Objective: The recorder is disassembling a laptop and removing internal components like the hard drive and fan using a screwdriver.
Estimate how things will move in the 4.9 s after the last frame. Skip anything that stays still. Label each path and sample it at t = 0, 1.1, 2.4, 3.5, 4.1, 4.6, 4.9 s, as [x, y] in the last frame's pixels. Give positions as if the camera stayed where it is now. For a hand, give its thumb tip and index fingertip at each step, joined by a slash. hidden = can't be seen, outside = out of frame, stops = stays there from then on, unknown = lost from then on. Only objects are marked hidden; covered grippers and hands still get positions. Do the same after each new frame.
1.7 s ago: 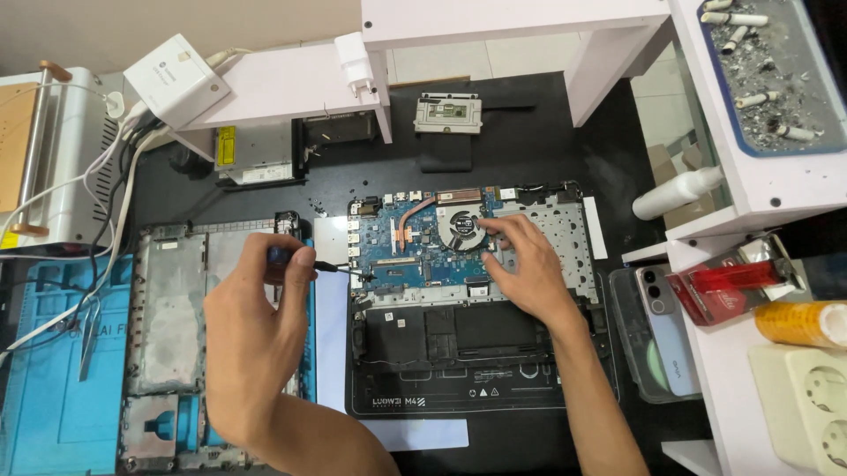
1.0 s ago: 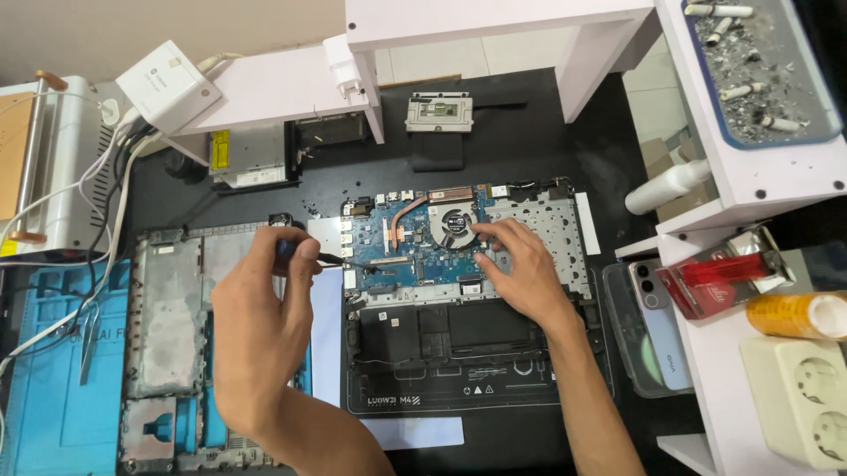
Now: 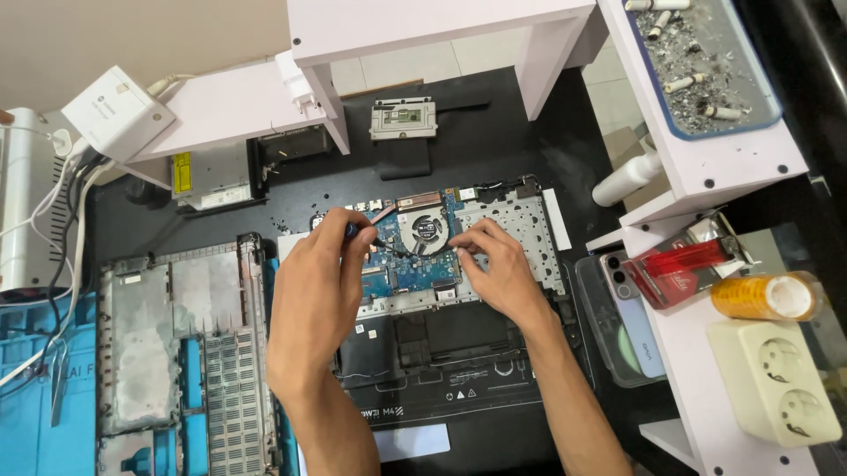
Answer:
blue-handled screwdriver: [375, 242] [383, 234] [383, 224] [380, 225] [392, 227] [386, 224] [390, 230]
left hand: [369, 233]/[358, 227] [382, 223]/[371, 219] [385, 217]/[379, 212] [381, 208]/[367, 211] [404, 220]/[374, 235] [405, 210]/[382, 224] [388, 219]/[395, 197]

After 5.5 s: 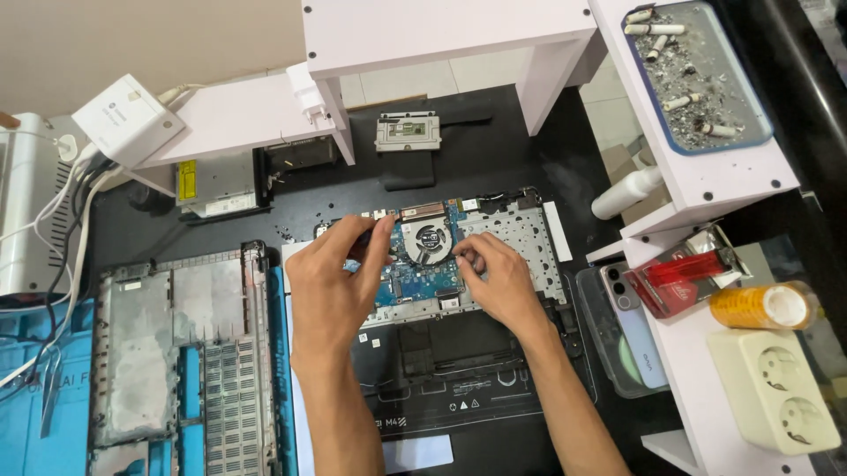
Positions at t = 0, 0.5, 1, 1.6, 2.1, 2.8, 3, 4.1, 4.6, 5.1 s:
blue-handled screwdriver: [372, 242] [392, 253] [399, 251] [407, 251] [403, 249] [401, 249] [400, 246] [402, 246] [259, 237] [145, 266]
left hand: [389, 225]/[381, 226] [399, 241]/[408, 233] [408, 245]/[404, 241] [404, 237]/[421, 241] [410, 243]/[408, 242] [389, 231]/[414, 235] [404, 244]/[402, 233] [365, 227]/[389, 229] [205, 252]/[237, 233] [76, 306]/[122, 279]
right hand: [460, 261]/[458, 252] [461, 262]/[459, 252] [460, 262]/[459, 254] [461, 262]/[460, 252] [460, 262]/[457, 252] [460, 262]/[458, 252] [460, 263]/[459, 253] [444, 276]/[448, 266] [447, 268]/[446, 260] [335, 203]/[332, 198]

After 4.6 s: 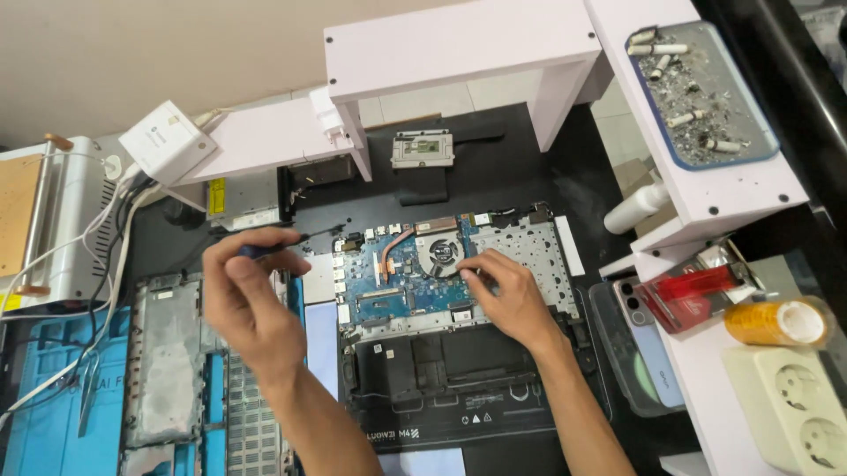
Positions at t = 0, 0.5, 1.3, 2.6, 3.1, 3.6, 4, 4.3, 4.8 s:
blue-handled screwdriver: [291, 242] [190, 266] [396, 222] [450, 221] [449, 222] [448, 221] [450, 220] [450, 221] [464, 225]
left hand: [244, 254]/[271, 238] [132, 299]/[169, 278] [369, 219]/[380, 209] [429, 210]/[440, 204] [428, 211]/[439, 206] [429, 210]/[441, 205] [429, 212]/[440, 209] [429, 212]/[439, 209] [460, 219]/[454, 216]
right hand: [465, 277]/[464, 270] [359, 212]/[356, 208] [476, 252]/[473, 235] [469, 275]/[471, 236] stops

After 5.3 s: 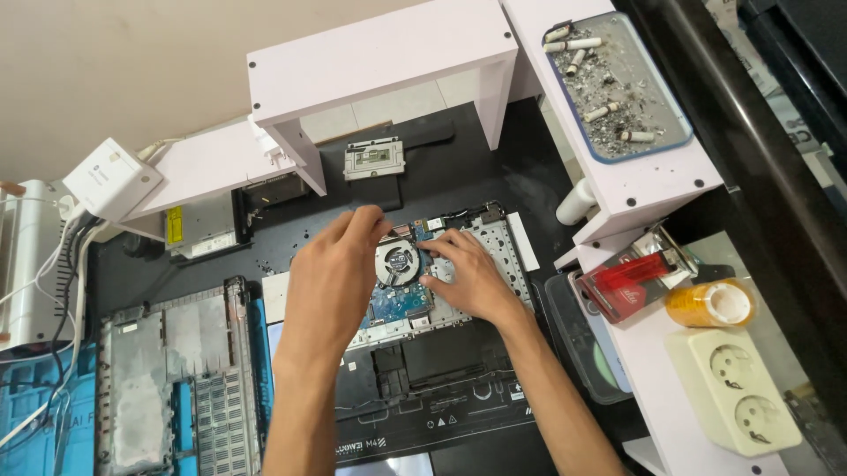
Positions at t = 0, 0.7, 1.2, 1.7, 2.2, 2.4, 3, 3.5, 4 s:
left hand: [377, 221]/[372, 215] [379, 212]/[381, 191] [389, 213]/[394, 204] [403, 200]/[405, 184] [400, 202]/[402, 199] [399, 208]/[405, 198] [396, 212]/[402, 199] [402, 212]/[405, 205] [409, 214]/[414, 206]

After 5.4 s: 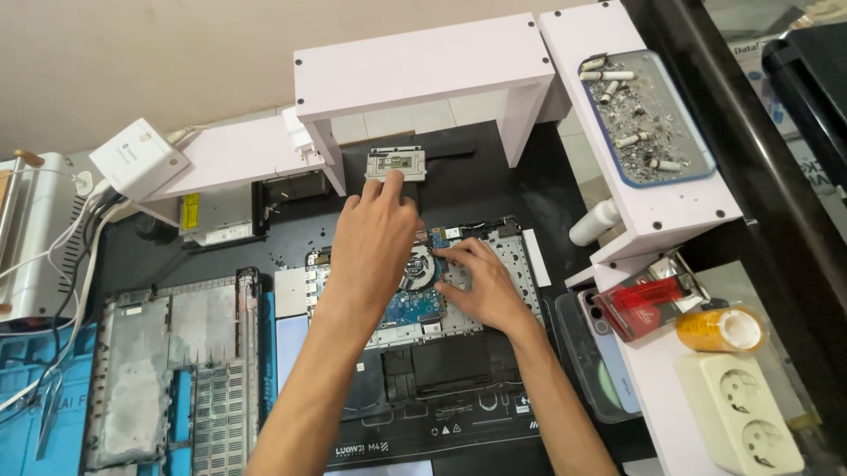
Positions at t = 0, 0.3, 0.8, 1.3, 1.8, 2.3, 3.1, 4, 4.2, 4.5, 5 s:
blue-handled screwdriver: hidden hidden [350, 265] [350, 265] [268, 281] [241, 286] [341, 238] [377, 227] [379, 225] [386, 223] [387, 230]
left hand: [408, 236]/[401, 218] [369, 239]/[379, 226] [351, 260]/[342, 259] [353, 261]/[346, 258] [268, 279]/[261, 278] [222, 292]/[215, 294] [330, 248]/[336, 263] [362, 238]/[370, 255] stops
right hand: [438, 288]/[436, 252] [437, 288]/[435, 253] [440, 275]/[442, 251] [442, 270]/[444, 263] [434, 267]/[434, 259] [338, 228]/[338, 225] [449, 252]/[443, 234] [442, 277]/[436, 244] [443, 279]/[444, 268] [440, 281]/[444, 275] [443, 280]/[441, 277]

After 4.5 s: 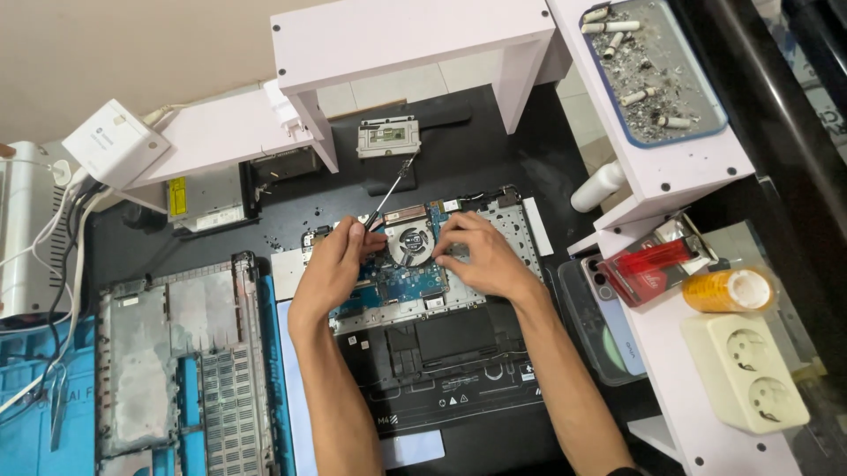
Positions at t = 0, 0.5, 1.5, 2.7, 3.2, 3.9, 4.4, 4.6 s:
right hand: [438, 264]/[441, 257] [441, 263]/[438, 260] [437, 261]/[430, 244] [439, 261]/[438, 249] [440, 266]/[440, 255] [441, 265]/[432, 245] stops

